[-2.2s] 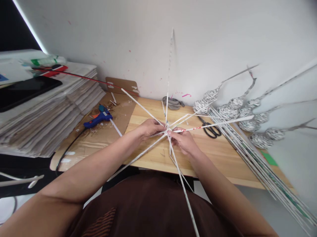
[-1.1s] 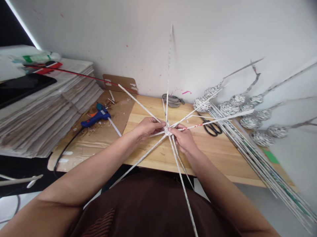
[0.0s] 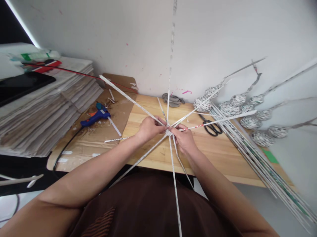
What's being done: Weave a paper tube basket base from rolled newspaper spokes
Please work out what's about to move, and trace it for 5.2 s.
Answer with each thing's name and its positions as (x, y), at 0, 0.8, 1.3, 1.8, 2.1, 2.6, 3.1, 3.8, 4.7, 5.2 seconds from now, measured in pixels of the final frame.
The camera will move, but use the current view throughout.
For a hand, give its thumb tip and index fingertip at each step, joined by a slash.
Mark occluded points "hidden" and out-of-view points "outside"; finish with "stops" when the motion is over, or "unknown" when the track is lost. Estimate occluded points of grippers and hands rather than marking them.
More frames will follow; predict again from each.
left hand: (169, 128)/(166, 126) (171, 127)/(169, 125) (169, 126)/(170, 127) (168, 130)/(172, 129) (169, 126)/(170, 126) (173, 128)/(168, 129) (173, 128)/(171, 129) (174, 129)/(173, 128) (175, 126)/(174, 127) (172, 126)/(171, 126)
right hand: (168, 127)/(172, 130) (170, 128)/(172, 131) (169, 128)/(172, 131) (171, 129)/(172, 130) (173, 127)/(172, 129) (171, 127)/(172, 128) (172, 126)/(174, 127) (172, 126)/(175, 128) (176, 124)/(175, 121) (174, 127)/(173, 126)

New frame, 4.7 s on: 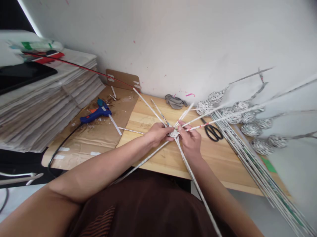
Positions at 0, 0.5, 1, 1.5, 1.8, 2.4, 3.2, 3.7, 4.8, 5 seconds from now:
woven paper tube base with spokes: (174, 133) (172, 132) (169, 131) (166, 132) (164, 124) (182, 107) (186, 117) (191, 116) stops
left hand: (177, 129)/(176, 130) (174, 129)/(174, 128) (171, 128)/(170, 127) (167, 129)/(168, 129) (163, 120)/(163, 120) (184, 100)/(182, 102) (181, 108)/(178, 106) (193, 105)/(189, 106) stops
right hand: (179, 127)/(178, 124) (176, 130)/(176, 129) (173, 130)/(173, 129) (170, 123)/(170, 126) (171, 127)/(180, 122) (184, 98)/(178, 99) (184, 111)/(183, 112) (189, 115)/(188, 118) (189, 113)/(191, 119) (189, 113)/(191, 119)

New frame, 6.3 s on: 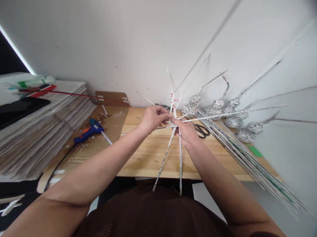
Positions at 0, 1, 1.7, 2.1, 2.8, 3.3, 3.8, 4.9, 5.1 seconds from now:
woven paper tube base with spokes: (174, 122) (172, 122) (172, 118) (171, 120) (174, 120) (167, 117) (168, 122) (166, 120) (165, 120)
left hand: (174, 116)/(169, 116) (174, 120)/(169, 121) (172, 116)/(168, 115) (172, 119)/(169, 118) (175, 119)/(173, 120) (167, 113)/(166, 114) (169, 118)/(165, 118) (167, 114)/(161, 115) (165, 116)/(162, 115)
right hand: (170, 119)/(175, 124) (170, 119)/(173, 123) (170, 116)/(174, 117) (169, 118)/(174, 119) (173, 109)/(174, 113) (186, 96)/(181, 95) (186, 99)/(186, 91) (166, 117)/(168, 119) (167, 117)/(167, 118)

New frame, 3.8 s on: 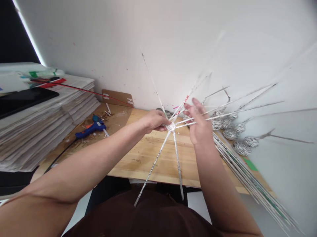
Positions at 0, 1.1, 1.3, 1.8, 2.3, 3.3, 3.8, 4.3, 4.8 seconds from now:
woven paper tube base with spokes: (171, 126) (171, 124) (170, 125) (168, 126) (165, 125) (179, 118) (157, 132) stops
left hand: (173, 124)/(169, 123) (172, 119)/(166, 119) (170, 121)/(167, 119) (168, 123)/(165, 122) (167, 120)/(164, 120) (169, 129)/(168, 125) (150, 137)/(147, 138) (156, 133)/(156, 130) (156, 131)/(157, 128)
right hand: (192, 107)/(192, 100) (171, 122)/(172, 124) (172, 122)/(171, 123) (169, 120)/(170, 126) (166, 120)/(166, 123) (178, 109)/(181, 114) (154, 128)/(157, 131) (154, 130)/(156, 130) (155, 129)/(157, 129)

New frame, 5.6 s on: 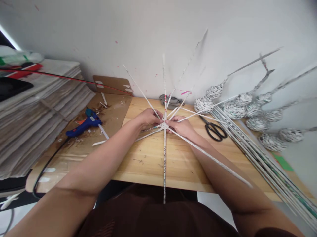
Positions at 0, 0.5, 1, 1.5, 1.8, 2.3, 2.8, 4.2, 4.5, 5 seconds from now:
left hand: (165, 123)/(163, 119) (165, 124)/(162, 122) (166, 124)/(163, 121) (165, 124)/(164, 121) (167, 121)/(162, 119) (165, 120)/(164, 119) (166, 119)/(164, 118) stops
right hand: (163, 121)/(167, 124) (164, 119)/(167, 119) (166, 119)/(167, 120) (164, 119)/(166, 121) (165, 120)/(166, 121) (166, 121)/(166, 121) (164, 119)/(166, 122) (167, 116)/(170, 119) stops

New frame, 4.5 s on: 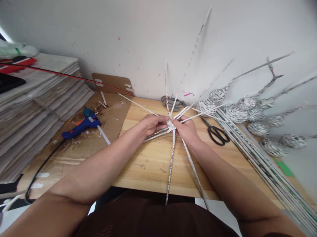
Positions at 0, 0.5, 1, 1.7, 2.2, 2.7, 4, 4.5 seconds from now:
left hand: (168, 119)/(168, 118) (168, 119)/(168, 118) (170, 121)/(169, 120) (173, 124)/(171, 122) (173, 123)/(170, 122) (172, 119)/(170, 119) stops
right hand: (170, 118)/(173, 122) (169, 120)/(173, 122) (169, 123)/(173, 123) (169, 122)/(174, 122) (172, 121)/(173, 121) (175, 116)/(177, 117) (171, 121)/(172, 121) (169, 120)/(169, 121)

